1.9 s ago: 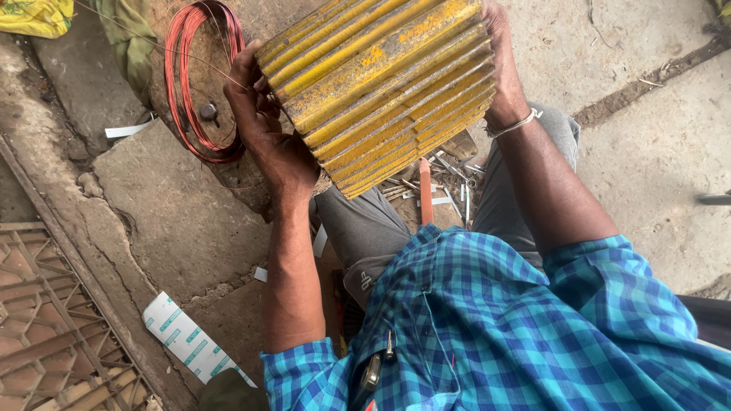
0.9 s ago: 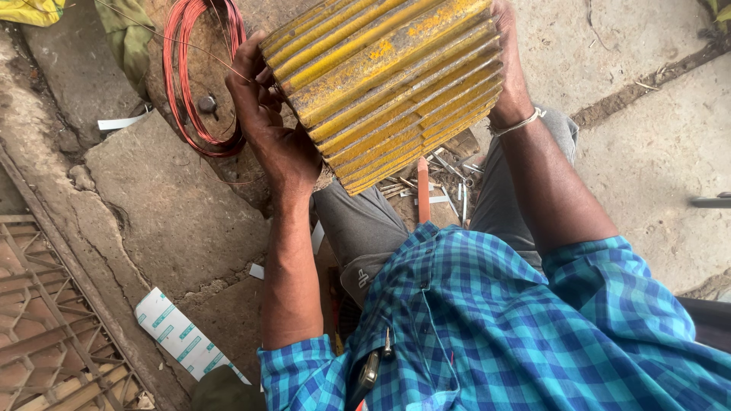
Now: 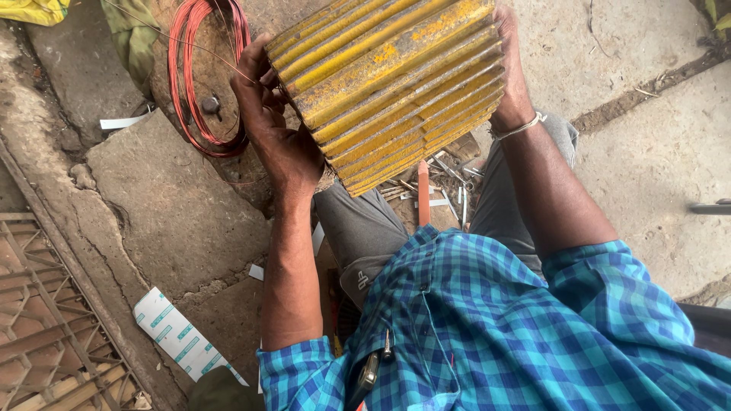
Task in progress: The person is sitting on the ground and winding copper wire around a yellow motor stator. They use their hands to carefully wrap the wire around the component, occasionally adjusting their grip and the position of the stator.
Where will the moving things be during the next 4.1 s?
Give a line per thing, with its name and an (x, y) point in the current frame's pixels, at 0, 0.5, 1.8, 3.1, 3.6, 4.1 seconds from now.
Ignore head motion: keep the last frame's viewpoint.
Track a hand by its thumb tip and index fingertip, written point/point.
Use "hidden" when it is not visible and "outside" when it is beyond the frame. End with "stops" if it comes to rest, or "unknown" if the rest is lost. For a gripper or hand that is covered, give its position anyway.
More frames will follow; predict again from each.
yellow finned motor stator: (386, 80) (389, 81) (432, 49) stops
left hand: (310, 86)/(268, 55) (312, 86)/(271, 55) (338, 71)/(280, 42) stops
right hand: (481, 26)/(464, 14) (491, 22)/(468, 12) (513, 9)/outside stops

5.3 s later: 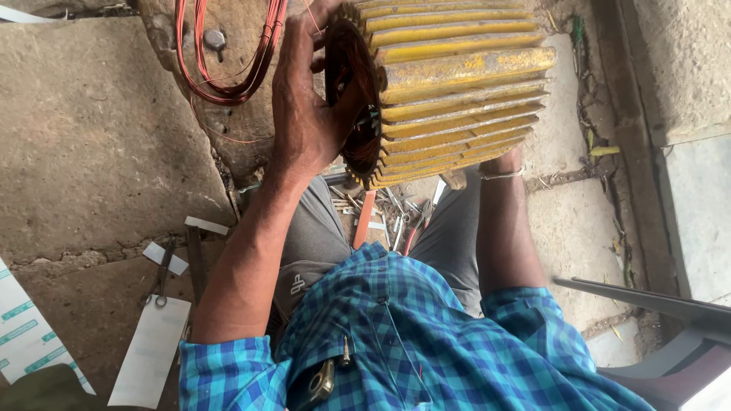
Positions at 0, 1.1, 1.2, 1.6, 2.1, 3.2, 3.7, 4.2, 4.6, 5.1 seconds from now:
yellow finned motor stator: (436, 89) (439, 92) (441, 91) (442, 92) (440, 92) (399, 92) (404, 91) (403, 90) (397, 93) (363, 82)
left hand: (374, 72)/(337, 14) (368, 73)/(333, 22) (369, 72)/(330, 21) (374, 74)/(335, 24) (372, 74)/(336, 25) (327, 78)/(306, 16) (328, 85)/(303, 14) (337, 91)/(304, 20) (303, 90)/(304, 17) (297, 75)/outside
right hand: (501, 88)/(486, 70) (501, 90)/(485, 70) (502, 89)/(486, 69) (503, 86)/(487, 64) (502, 85)/(484, 64) (452, 73)/(453, 54) (449, 84)/(454, 74) (449, 88)/(454, 74) (442, 91)/(450, 72) (434, 71)/(444, 81)

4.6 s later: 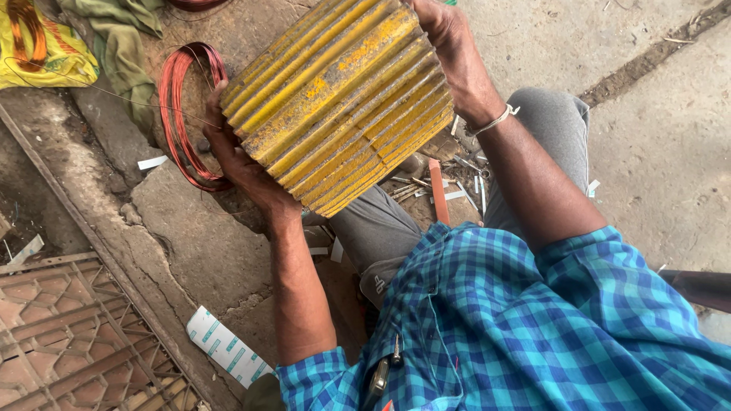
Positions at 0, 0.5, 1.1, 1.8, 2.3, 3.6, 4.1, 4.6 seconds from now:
yellow finned motor stator: (336, 99) (306, 107) (329, 103) (334, 97) (335, 97) (338, 96) stops
left hand: (240, 159)/(226, 92) (237, 146)/(207, 88) (252, 153)/(212, 109) (235, 149)/(227, 95) (232, 154)/(227, 93) (230, 149)/(227, 89) (229, 145)/(227, 88) (235, 140)/(229, 87)
right hand: (385, 64)/(386, 39) (371, 47)/(393, 47) (394, 49)/(395, 5) (377, 56)/(379, 38) (384, 64)/(383, 35) (391, 58)/(387, 28) (395, 56)/(393, 25) (397, 57)/(394, 26)

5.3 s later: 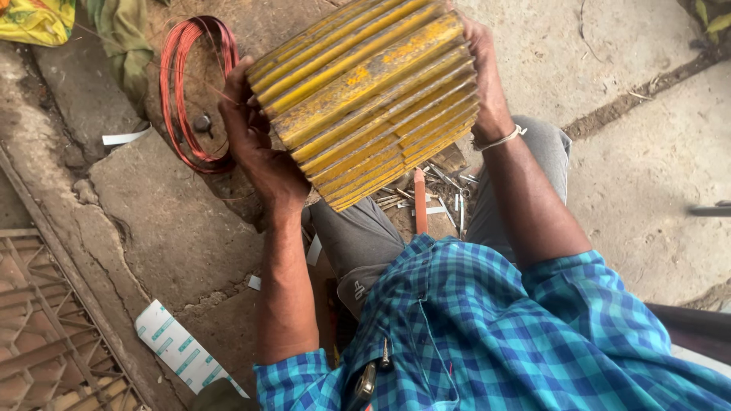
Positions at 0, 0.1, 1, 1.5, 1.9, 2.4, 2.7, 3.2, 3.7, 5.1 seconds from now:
yellow finned motor stator: (363, 97) (364, 96) (400, 78) (402, 77) (405, 74) (404, 76) (406, 75) (406, 73) (415, 64) (392, 80)
left hand: (243, 111)/(253, 70) (265, 103)/(254, 70) (313, 102)/(256, 69) (316, 101)/(256, 69) (313, 97)/(252, 64) (310, 101)/(255, 67) (313, 99)/(257, 68) (312, 98)/(253, 67) (302, 98)/(260, 75) (303, 105)/(249, 72)
right hand: (471, 32)/(434, 44) (459, 36)/(437, 48) (468, 48)/(466, 17) (485, 33)/(471, 13) (489, 30)/(471, 6) (491, 36)/(475, 18) (484, 37)/(471, 14) (472, 50)/(471, 15) (482, 42)/(478, 7) (485, 35)/(469, 19)

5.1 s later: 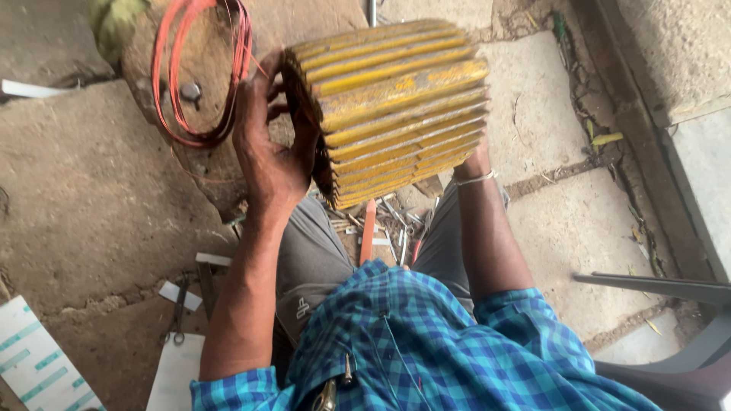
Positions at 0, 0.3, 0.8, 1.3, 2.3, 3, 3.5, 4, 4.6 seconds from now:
yellow finned motor stator: (387, 110) (387, 110) (390, 108) (392, 107) (396, 107) (394, 107) (403, 97) (373, 89) (426, 80)
left hand: (313, 106)/(278, 59) (313, 105)/(278, 60) (321, 109)/(278, 63) (318, 107)/(277, 63) (319, 107)/(282, 63) (319, 108)/(282, 52) (318, 105)/(301, 72) (292, 96)/(264, 75) (313, 147)/(294, 126)
right hand: (461, 98)/(449, 81) (462, 99)/(454, 79) (460, 98)/(455, 77) (465, 98)/(457, 76) (462, 101)/(456, 80) (500, 43)/(494, 45) (538, 68)/(526, 51) (509, 100)/(502, 19) (502, 46)/outside

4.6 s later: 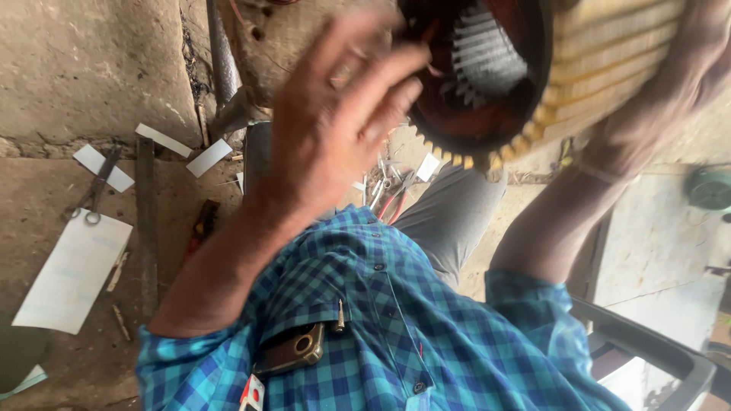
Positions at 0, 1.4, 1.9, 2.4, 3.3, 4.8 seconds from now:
yellow finned motor stator: (543, 59) (537, 54) (534, 57) (537, 54) (497, 48) (442, 31)
left hand: (417, 89)/(414, 54) (444, 19)/outside unknown
right hand: (662, 69)/(702, 2) outside outside outside outside outside

